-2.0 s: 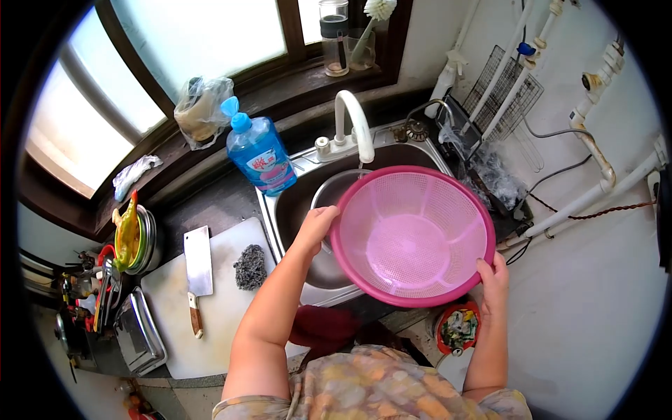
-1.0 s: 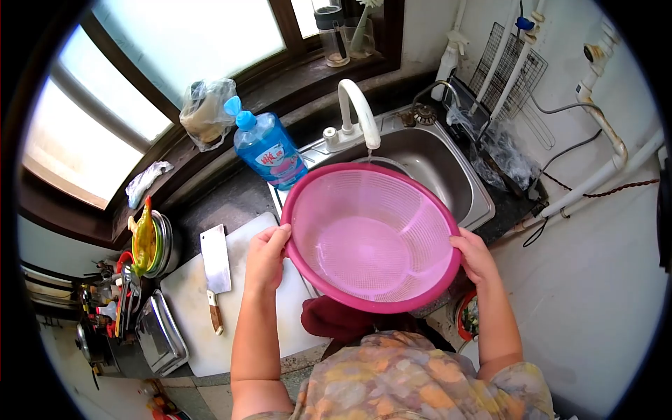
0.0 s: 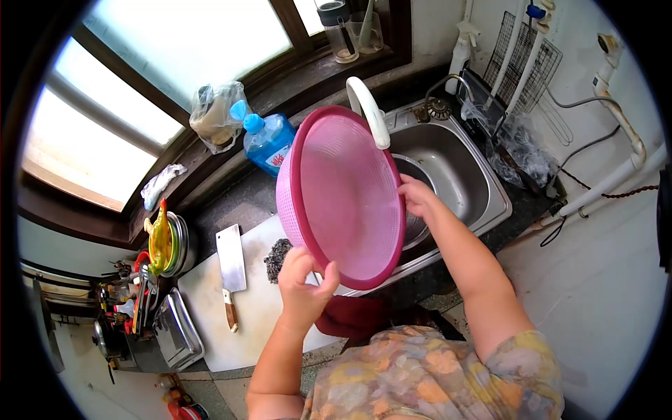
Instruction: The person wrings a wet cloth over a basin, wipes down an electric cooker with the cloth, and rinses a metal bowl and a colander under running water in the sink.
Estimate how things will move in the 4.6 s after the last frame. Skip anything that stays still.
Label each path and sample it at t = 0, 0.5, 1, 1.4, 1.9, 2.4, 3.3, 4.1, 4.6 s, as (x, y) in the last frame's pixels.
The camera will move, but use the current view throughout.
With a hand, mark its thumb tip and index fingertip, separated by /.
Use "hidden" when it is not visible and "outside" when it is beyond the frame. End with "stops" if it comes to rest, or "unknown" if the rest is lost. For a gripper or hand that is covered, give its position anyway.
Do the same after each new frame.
pink plastic colander: (342, 197) (332, 197) (333, 189) (334, 198) (330, 203) (358, 191) (389, 194) stops
left hand: (331, 264)/(320, 273) (343, 286)/(339, 279) (343, 270)/(345, 266) (321, 260)/(322, 259) (320, 270)/(317, 261) (350, 256)/(354, 248) (370, 245)/(377, 243) (305, 293)/(310, 292) (300, 305)/(296, 299)
right hand: (393, 190)/(384, 175) (386, 146)/(375, 133) (384, 119)/(377, 111) (364, 126)/(356, 117) (376, 120)/(369, 115) (423, 193)/(427, 173) (449, 196)/(451, 177) (391, 126)/(389, 112) (369, 122)/(378, 112)

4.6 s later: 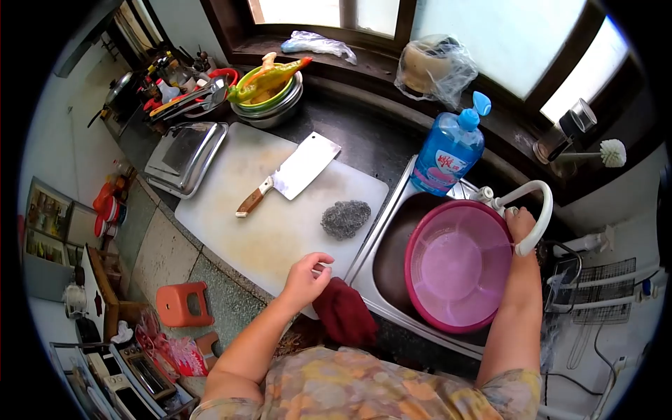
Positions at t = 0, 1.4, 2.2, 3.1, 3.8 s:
steel wool scrubber: (345, 218) (342, 211) (467, 249) (486, 250) (486, 250)
left hand: (328, 270)/(330, 262) (337, 216)/(343, 205) (459, 272)/(481, 249) (415, 254)/(421, 238) (339, 302)/(349, 290)
right hand: (507, 211)/(517, 213) (470, 344)/(477, 335) (452, 348)/(460, 338) (485, 322)/(491, 309) (362, 362)/(368, 356)

